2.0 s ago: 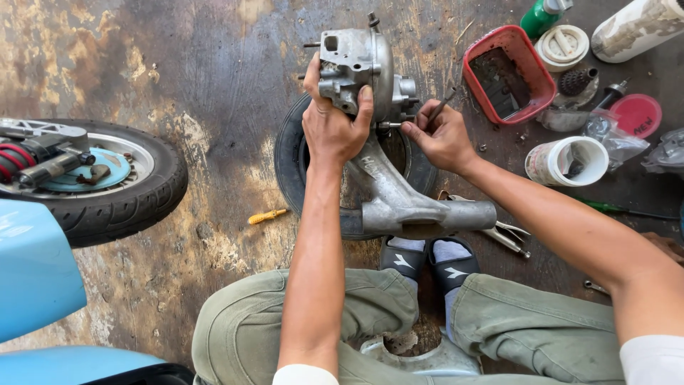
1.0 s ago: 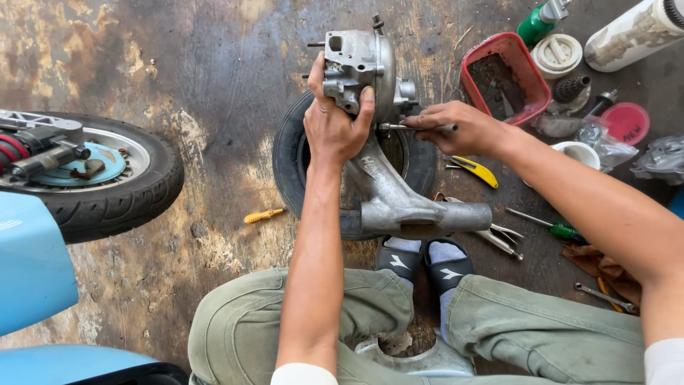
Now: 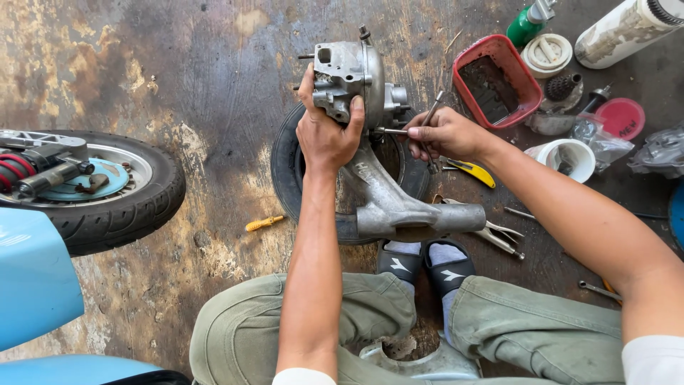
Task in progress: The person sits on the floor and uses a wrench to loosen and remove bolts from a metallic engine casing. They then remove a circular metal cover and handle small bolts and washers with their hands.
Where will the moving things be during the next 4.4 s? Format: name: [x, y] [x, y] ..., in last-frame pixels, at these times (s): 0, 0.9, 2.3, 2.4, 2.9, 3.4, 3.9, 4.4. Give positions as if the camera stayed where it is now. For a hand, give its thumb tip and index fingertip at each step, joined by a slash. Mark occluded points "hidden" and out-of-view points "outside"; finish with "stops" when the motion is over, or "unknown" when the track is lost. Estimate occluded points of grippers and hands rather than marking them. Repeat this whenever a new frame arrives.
Y-shaped socket wrench: [420, 130] [418, 126] [416, 128] [416, 128] [413, 130] [433, 124] [437, 123] [420, 132]
right hand: [412, 132]/[406, 139] [413, 134]/[399, 125] [424, 135]/[414, 121] [430, 140]/[409, 123] [416, 140]/[411, 126] [434, 135]/[431, 131] [438, 130]/[440, 121] [421, 136]/[413, 131]

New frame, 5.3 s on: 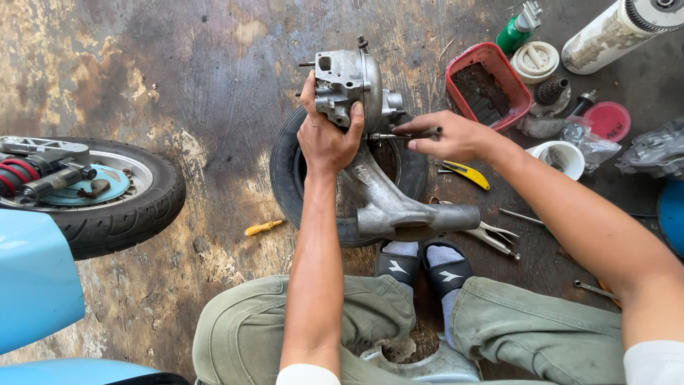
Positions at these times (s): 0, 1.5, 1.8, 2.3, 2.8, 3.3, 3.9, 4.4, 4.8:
Y-shaped socket wrench: [413, 136] [407, 143] [403, 144] [433, 156] [444, 147] stops
left hand: [355, 106]/[308, 75] [367, 110]/[319, 73] stops
right hand: [416, 147]/[398, 134] [390, 147]/[406, 136] [394, 154]/[410, 148] [426, 144]/[434, 145] [402, 139]/[398, 136] [376, 140]/[375, 145] stops

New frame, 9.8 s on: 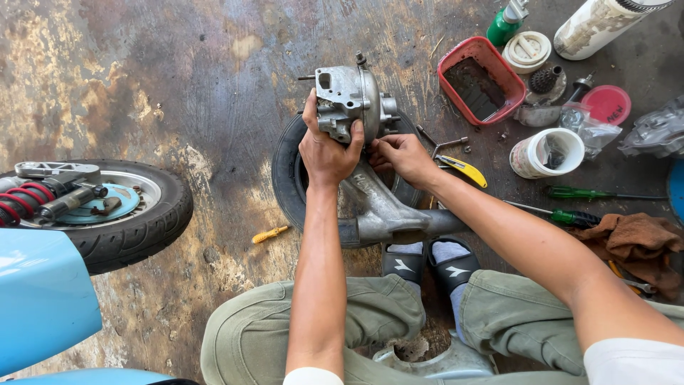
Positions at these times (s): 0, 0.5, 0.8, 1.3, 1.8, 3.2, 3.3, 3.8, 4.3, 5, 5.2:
circular metal cover: [371, 105] [371, 105] [371, 105] [371, 105] [371, 105] [385, 116] [398, 117] [435, 105] [426, 60] [397, 67] [406, 72]
right hand: [375, 142]/[372, 148] [376, 144]/[372, 149] [375, 148]/[374, 145] [384, 145]/[380, 140] [386, 151]/[385, 140] [393, 74]/[385, 76] [403, 76]/[397, 77] [457, 59]/[450, 61] [441, 46]/[442, 51] [407, 94]/[409, 91] [409, 103]/[412, 100]

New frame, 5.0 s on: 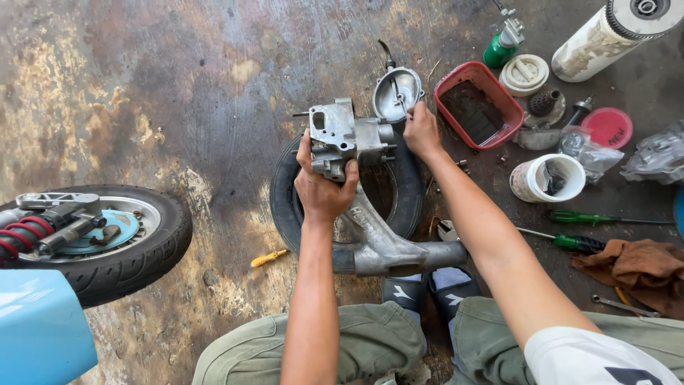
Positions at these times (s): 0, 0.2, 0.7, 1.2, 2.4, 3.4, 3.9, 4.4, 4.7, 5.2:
left hand: [355, 161]/[305, 130] [354, 162]/[304, 131] [356, 152]/[307, 121] [359, 149]/[309, 116] [357, 152]/[309, 119] [358, 152]/[309, 120] [359, 154]/[310, 123] [358, 155]/[310, 124] [358, 156]/[311, 127] [357, 174]/[310, 155]
right hand: [408, 117]/[410, 113] [410, 125]/[414, 122] [388, 155]/[379, 145] [371, 172]/[366, 164] [372, 175]/[368, 167] [372, 170]/[374, 184] [374, 168]/[376, 184] [372, 175]/[373, 185] [390, 139]/[395, 161] [432, 123]/[444, 106]

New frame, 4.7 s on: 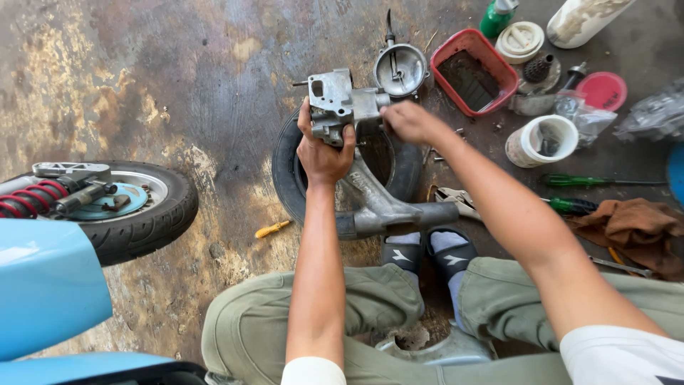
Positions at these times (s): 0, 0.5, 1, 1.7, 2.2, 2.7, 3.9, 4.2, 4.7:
small metal bolt: hidden hidden hidden [439, 150] [438, 144] [441, 142] [468, 152] [470, 150] [464, 151]
left hand: [351, 126]/[305, 98] [350, 146]/[305, 127] [360, 123]/[339, 107] [436, 150]/[437, 152] [434, 147]/[437, 148] [438, 146]/[441, 146] [465, 156]/[466, 154] [465, 155]/[466, 154] [458, 157]/[459, 160]
right hand: [382, 113]/[388, 136] [417, 81]/[428, 65] [508, 122]/[512, 112] [498, 138]/[505, 142] [495, 134]/[497, 137] [496, 141]/[494, 119] [479, 154]/[476, 146] stops

